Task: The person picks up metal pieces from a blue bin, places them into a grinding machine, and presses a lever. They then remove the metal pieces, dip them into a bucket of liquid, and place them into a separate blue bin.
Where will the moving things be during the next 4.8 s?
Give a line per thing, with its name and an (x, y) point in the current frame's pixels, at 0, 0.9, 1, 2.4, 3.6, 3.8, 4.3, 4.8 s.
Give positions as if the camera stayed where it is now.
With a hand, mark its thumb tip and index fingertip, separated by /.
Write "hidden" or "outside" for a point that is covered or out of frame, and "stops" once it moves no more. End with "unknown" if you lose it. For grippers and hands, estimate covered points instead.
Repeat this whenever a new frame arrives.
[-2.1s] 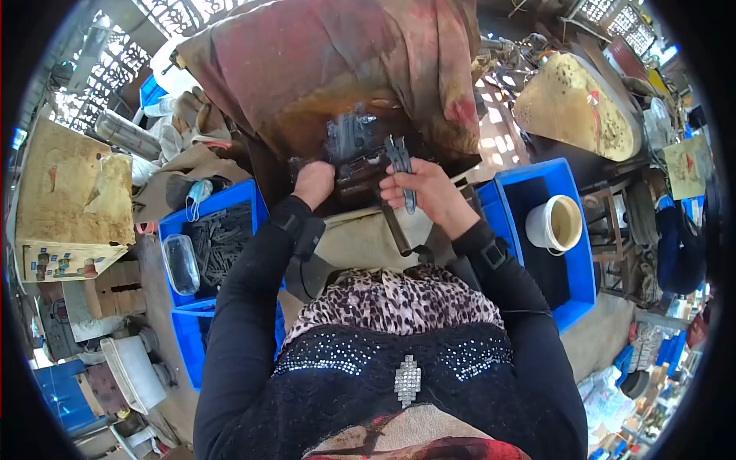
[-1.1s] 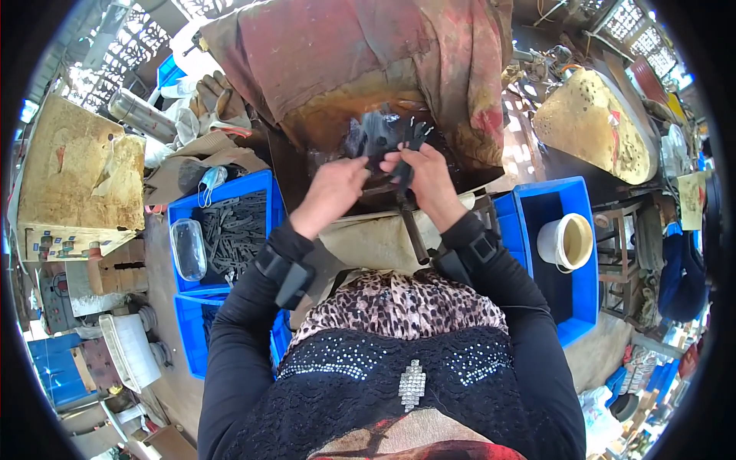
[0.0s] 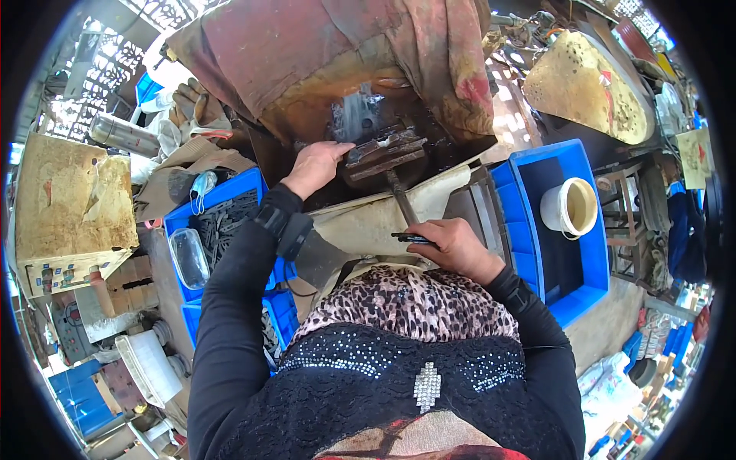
bundle of dark metal strips: (417, 239) (348, 20) (346, 19) (439, 100) (427, 75) (418, 73) (465, 140) (437, 124)
hinged metal clamp with lever handle: (390, 171) (359, 96) stops
left hand: (337, 158)/(351, 147) (318, 174)/(322, 164) (319, 174)/(322, 165) (377, 106)/(379, 100) (407, 81)/(436, 81) (393, 78)/(420, 79) (214, 210)/(214, 202) (218, 292)/(218, 289)
right hand: (415, 250)/(413, 234) (336, 41)/(343, 41) (335, 38)/(343, 40) (443, 112)/(437, 123) (426, 78)/(428, 81) (413, 82)/(415, 87) (455, 148)/(453, 144) (434, 135)/(431, 130)

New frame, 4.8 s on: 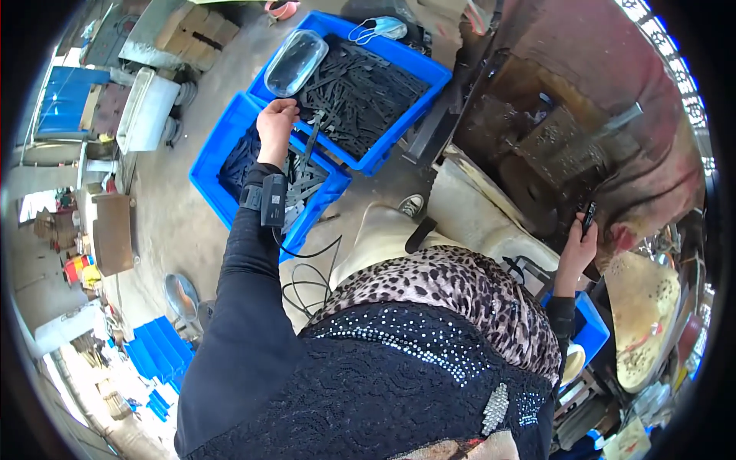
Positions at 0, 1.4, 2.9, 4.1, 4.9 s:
bundle of dark metal strips: (588, 220) (608, 202) (614, 68) (610, 63) (608, 63)
hinged metal clamp with lever handle: (578, 140) (578, 140) (555, 118) stops
left hand: (294, 107)/(296, 104) (564, 157)/(561, 148) (497, 154)/(518, 155) (496, 155)/(512, 156) (504, 160)/(517, 167)
right hand: (578, 222)/(580, 216) (595, 203)/(588, 203) (604, 78)/(611, 84) (601, 76)/(604, 81) (601, 77)/(602, 79)

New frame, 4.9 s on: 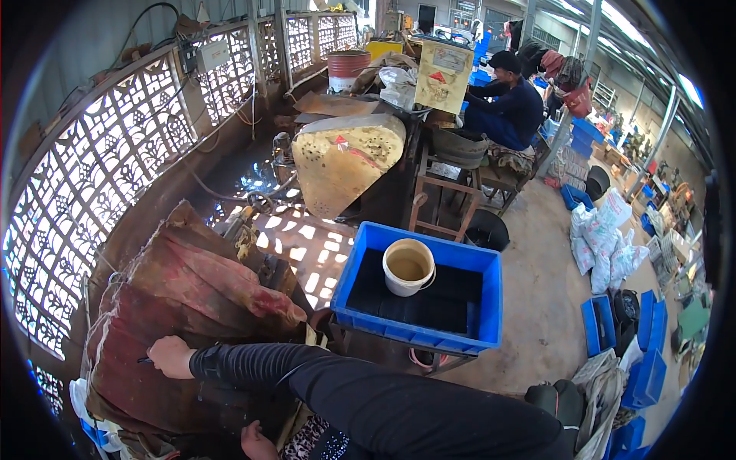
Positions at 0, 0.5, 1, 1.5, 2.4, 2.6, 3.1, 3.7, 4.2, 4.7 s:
bundle of dark metal strips: (148, 359) (146, 358) (146, 357) (147, 355) hidden hidden hidden (259, 392) (239, 361) (233, 357)
hinged metal clamp with lever handle: (212, 389) (213, 390) (211, 390) (213, 390) (238, 405) (255, 407) (276, 407) stops
left hand: (257, 430)/(258, 419) (260, 431)/(259, 420) (261, 430)/(260, 418) (258, 429)/(256, 417) (213, 419)/(204, 402) (224, 421)/(219, 407) (241, 424)/(240, 422) (242, 415)/(243, 416) (227, 419)/(229, 423) (241, 409)/(236, 402)
right hand: (162, 366)/(163, 362) (161, 366)/(163, 361) (161, 365)/(163, 359) (161, 364)/(161, 357) (248, 420)/(246, 410) (280, 432)/(274, 423) (328, 440)/(322, 434) (267, 406)/(274, 406) (235, 374)/(237, 377) (222, 364)/(225, 368)

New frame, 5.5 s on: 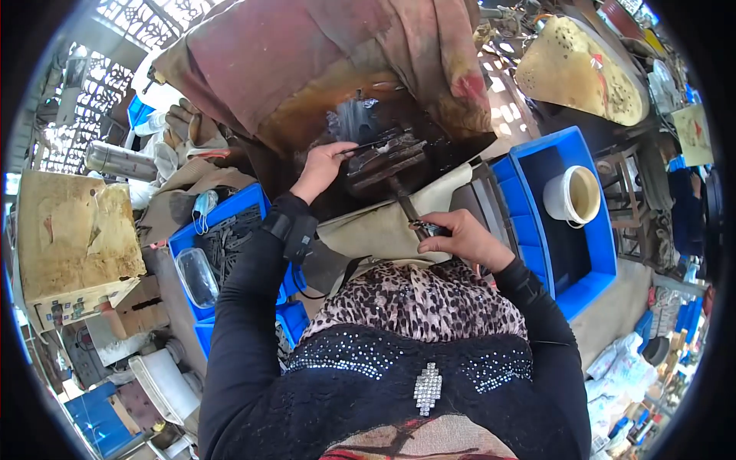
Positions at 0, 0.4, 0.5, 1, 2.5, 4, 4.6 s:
bundle of dark metal strips: (430, 229) (408, 230) hidden hidden (294, 34) (478, 157) (525, 173)
hinged metal clamp with lever handle: (391, 176) (398, 178) (397, 181) (397, 184) (333, 110) (365, 107) (365, 107)
left hand: (341, 154)/(352, 143) (324, 160)/(346, 147) (319, 161)/(337, 149) (321, 159)/(330, 140) (316, 179)/(314, 166) (473, 153)/(479, 145) (526, 162)/(530, 165)
right hand: (422, 249)/(416, 225) (408, 257)/(400, 230) (403, 255)/(394, 228) (399, 238)/(391, 220) (300, 54)/(306, 46) (481, 185)/(484, 169) (525, 199)/(528, 182)

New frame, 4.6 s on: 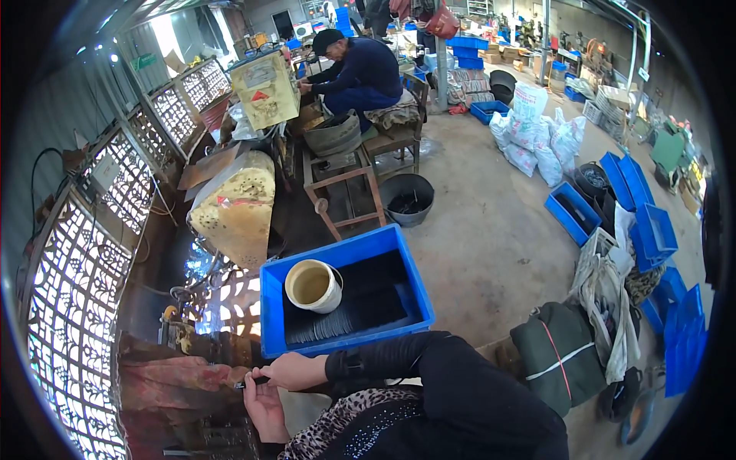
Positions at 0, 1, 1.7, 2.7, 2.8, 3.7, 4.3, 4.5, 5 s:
bundle of dark metal strips: (255, 381) (398, 300) (402, 296) (316, 287) (314, 286) (300, 309) (302, 345) (303, 348) (305, 354)
left hand: (247, 378)/(252, 372) (235, 420)/(228, 412) (230, 425)/(224, 419) (243, 431)/(238, 423) (244, 433)/(238, 425) (248, 446)/(242, 438) outside outside outside
right hand: (275, 383)/(265, 375) (403, 297)/(406, 298) (408, 295)/(411, 294) (323, 293)/(332, 289) (321, 291)/(330, 286) (309, 312)/(319, 307) (309, 346)/(314, 343) (313, 349)/(315, 344) (313, 355)/(314, 348)

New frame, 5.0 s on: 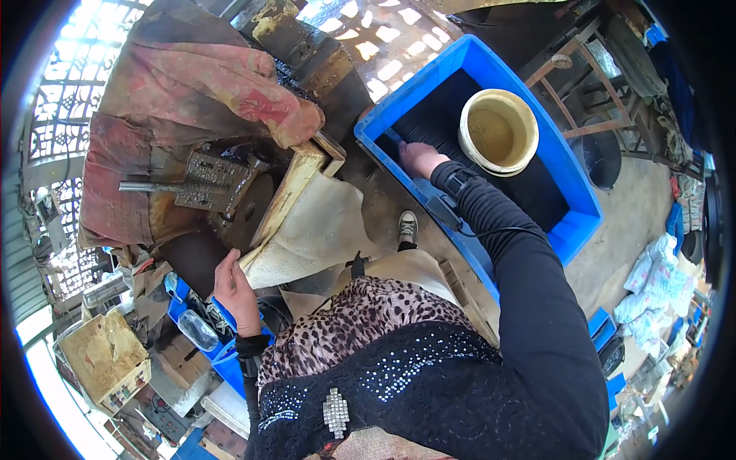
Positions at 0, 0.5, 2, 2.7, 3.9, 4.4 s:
left hand: (234, 265)/(234, 253) (238, 272)/(239, 262) (242, 267)/(240, 258) (235, 268)/(233, 259) (204, 262)/(200, 252) (213, 255)/(210, 248)
right hand: (399, 157)/(407, 148) (401, 161)/(407, 148) (388, 162)/(393, 159) (375, 150)/(380, 143) (231, 152)/(248, 135) (134, 197)/(135, 159)

